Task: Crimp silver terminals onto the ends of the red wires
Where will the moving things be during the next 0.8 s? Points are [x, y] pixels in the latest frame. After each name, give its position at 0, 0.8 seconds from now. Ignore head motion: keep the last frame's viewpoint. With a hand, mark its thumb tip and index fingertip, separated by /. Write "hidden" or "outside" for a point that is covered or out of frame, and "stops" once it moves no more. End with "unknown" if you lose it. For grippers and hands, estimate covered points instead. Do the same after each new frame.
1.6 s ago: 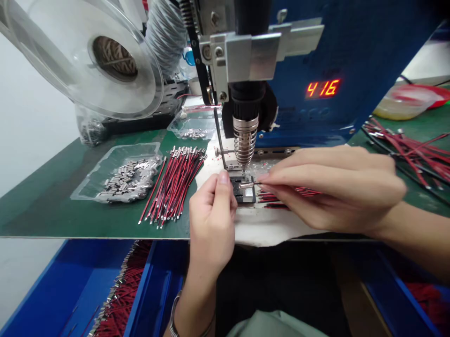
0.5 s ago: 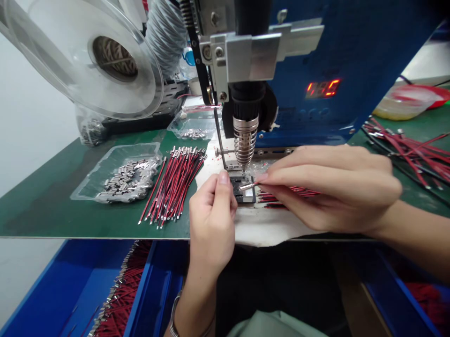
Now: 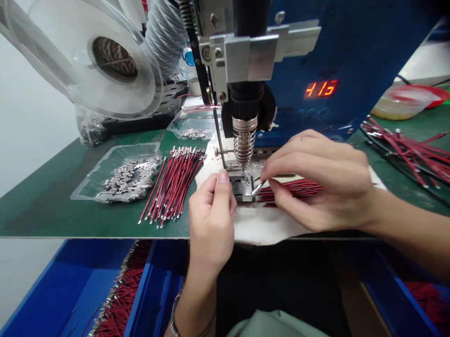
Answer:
right hand: [274, 178]/[265, 189] [282, 184]/[272, 195]

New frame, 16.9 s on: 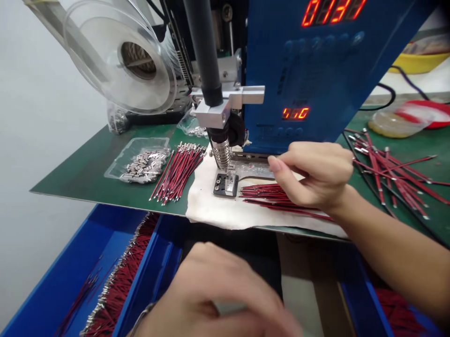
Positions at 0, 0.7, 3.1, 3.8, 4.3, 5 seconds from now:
left hand: [275, 301]/[311, 326] [255, 195]/[255, 195] [164, 261]/[164, 258] [170, 194]/[166, 174] [170, 191]/[174, 175] [163, 190]/[160, 173]
right hand: [269, 158]/[277, 180] [265, 158]/[274, 178] [250, 167]/[249, 169] [252, 175]/[247, 178] [250, 181]/[246, 187] [256, 187]/[252, 191]

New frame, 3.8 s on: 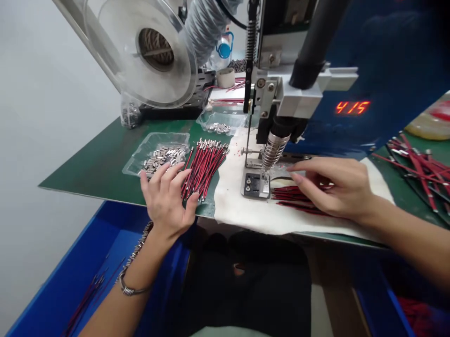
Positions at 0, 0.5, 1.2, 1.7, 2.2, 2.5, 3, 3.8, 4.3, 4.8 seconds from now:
small silver terminal: hidden hidden hidden hidden hidden hidden [188, 163] [254, 165] [256, 170] [260, 172]
left hand: [197, 193]/[191, 171] [196, 189]/[197, 173] [190, 188]/[186, 170] [159, 159]/[154, 162] [173, 161]/[168, 166] [171, 166]/[169, 167] [185, 162]/[179, 165] [268, 160]/[253, 167] [259, 168]/[252, 172] [265, 171]/[257, 173]
right hand: [295, 174]/[290, 178] [292, 180]/[285, 187] [290, 188]/[283, 192] [287, 187]/[283, 193] [289, 188]/[285, 193] [289, 187]/[290, 192] [282, 181]/[282, 184] [271, 178]/[278, 181] [275, 174]/[278, 182] [275, 176]/[275, 184]

